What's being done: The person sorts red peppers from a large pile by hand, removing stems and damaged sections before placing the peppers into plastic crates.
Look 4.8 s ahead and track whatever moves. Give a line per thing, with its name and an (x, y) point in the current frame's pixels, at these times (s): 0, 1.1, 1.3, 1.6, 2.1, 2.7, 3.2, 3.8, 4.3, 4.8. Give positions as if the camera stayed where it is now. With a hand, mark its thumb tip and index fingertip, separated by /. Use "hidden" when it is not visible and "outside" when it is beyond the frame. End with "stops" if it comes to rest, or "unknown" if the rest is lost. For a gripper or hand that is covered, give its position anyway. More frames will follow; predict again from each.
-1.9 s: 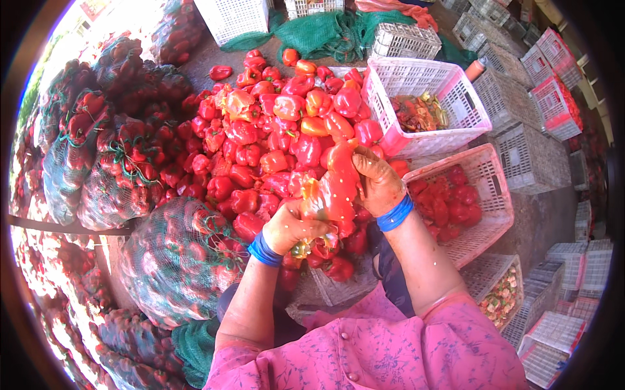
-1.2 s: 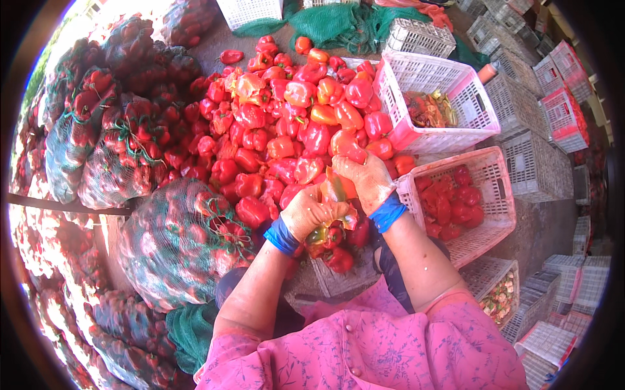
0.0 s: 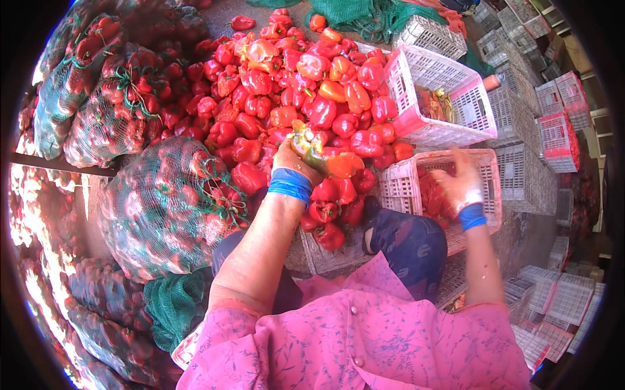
red and green split pepper: (317, 151) (328, 157) (338, 157) (351, 165) (315, 132) (332, 130) (451, 94) hidden hidden hidden
left hand: (316, 136)/(328, 136) (299, 131)/(313, 131) (311, 133)/(322, 131) (324, 131)/(339, 132) (271, 94)/(284, 98) (317, 95)/(332, 101) (445, 46)/(431, 59) (453, 127)/(446, 130) (475, 96)/(472, 96) (289, 116)/(289, 115)
right hand: (436, 174)/(453, 149) (357, 135)/(354, 139) (382, 127)/(372, 129) (402, 126)/(392, 130) (378, 132)/(369, 123) (424, 121)/(417, 123) (470, 132)/(459, 130) (473, 131)/(472, 128) (495, 197)/(495, 193) (425, 173)/(425, 163)

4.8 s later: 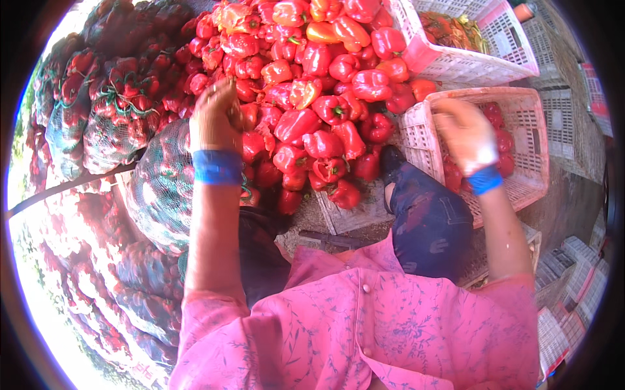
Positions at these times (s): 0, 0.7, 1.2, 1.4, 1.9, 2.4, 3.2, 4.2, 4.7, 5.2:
small red pepper with green stem: (330, 169) (335, 169) (305, 145) (317, 136) (315, 106) (344, 114) hidden hidden hidden hidden
glossy red pepper: (291, 159) (291, 159) hidden hidden hidden hidden (312, 133) (324, 132) (316, 141) (314, 181)
left hand: (230, 85)/(234, 82) (211, 99)/(220, 94) (293, 110)/(309, 98) (306, 103)/(309, 98) (282, 87)/(299, 78) (297, 88)/(322, 74) (308, 105)/(312, 106) (301, 119)/(321, 113) (263, 126)/(297, 116) (345, 154)/(358, 123)
right hand: (438, 120)/(439, 105) (341, 180)/(342, 171) (300, 142)/(297, 126) (313, 134)/(320, 123) (364, 79)/(360, 68) (317, 159)/(350, 109) (523, 262)/(527, 263) (373, 131)/(370, 105) (301, 223)/(306, 197) (331, 215)/(298, 180)

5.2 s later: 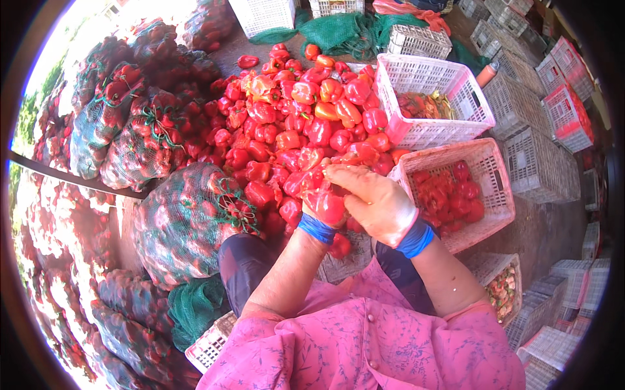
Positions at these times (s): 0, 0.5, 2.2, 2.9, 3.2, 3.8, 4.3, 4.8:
glossy red pepper: (325, 205) (414, 190) hidden hidden hidden hidden hidden hidden
soft red-orange pepper: (342, 194) (342, 194) (336, 212) (353, 158) (365, 144) (387, 135) (387, 145) (404, 158)
left hand: (348, 182)/(356, 164) (403, 152)/(425, 162) (317, 203)/(312, 205) (342, 144)/(357, 147) (357, 131)/(369, 130) (374, 128)/(385, 125) (383, 138)/(388, 127) (402, 152)/(401, 136)
right hand: (346, 197)/(331, 173) (452, 164)/(445, 158) (344, 210)/(345, 207) (355, 152)/(359, 151) (370, 153)/(375, 132) (412, 130)/(410, 125) (401, 150)/(399, 134) (402, 165)/(400, 158)

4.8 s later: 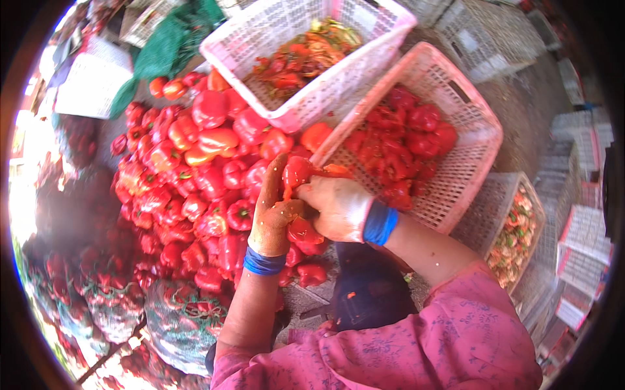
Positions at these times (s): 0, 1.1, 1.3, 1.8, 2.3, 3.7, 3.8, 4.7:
soft red-orange pepper: (303, 195) (336, 179) (334, 177) (335, 176) (324, 178) hidden hidden hidden
left hand: (290, 201)/(281, 158) (316, 180)/(329, 147) (308, 179)/(319, 150) (291, 175)/(312, 159) (275, 183)/(294, 161) (281, 279)/(267, 262) (256, 279)/(240, 264) (203, 287)/(201, 278)
right hand: (305, 210)/(297, 198) (345, 206)/(348, 191) (365, 174)/(361, 173) (386, 175)/(375, 175) (385, 167)/(355, 169) (473, 294)/(483, 284) (471, 295)/(484, 283) (489, 277)/(495, 272)

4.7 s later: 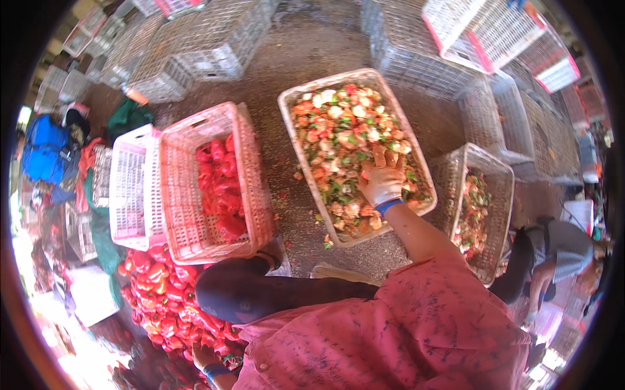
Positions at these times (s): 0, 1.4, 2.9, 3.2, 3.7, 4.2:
left hand: (192, 342)/(195, 340) (193, 357)/(200, 358) (232, 374)/(227, 378) (232, 346)/(215, 346) (227, 335)/(220, 329) (220, 334)/(218, 333)
right hand: (363, 178)/(367, 167) (350, 122)/(356, 99) (139, 281)/(128, 265) (158, 312)/(155, 299) (163, 305)/(168, 296) (183, 321)/(180, 316)

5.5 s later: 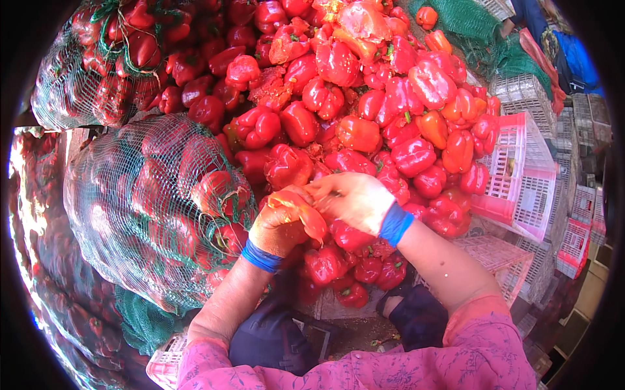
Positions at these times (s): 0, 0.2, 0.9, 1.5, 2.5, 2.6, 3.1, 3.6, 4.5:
orange-red pepper piece: (301, 210) (275, 196) (265, 196) (268, 200) (525, 301) hidden hidden hidden hidden
large broken red pepper: hidden hidden (334, 139) (331, 140) (538, 325) (536, 333) (523, 328) (488, 314) hidden
left hand: (288, 214)/(302, 201) (270, 201)/(277, 187) (258, 202)/(267, 185) (260, 204)/(273, 186) (529, 312)/(529, 272) (519, 340)/(535, 300) (497, 348)/(508, 337) (508, 340)/(510, 329) (487, 353)/(508, 331)
right hand: (326, 197)/(324, 188) (341, 141)/(344, 124) (330, 129)/(346, 119) (327, 120)/(330, 125) (543, 339)/(551, 309) (539, 344)/(547, 319) (528, 326)/(530, 318) (499, 320)/(492, 316) (482, 343)/(482, 338)

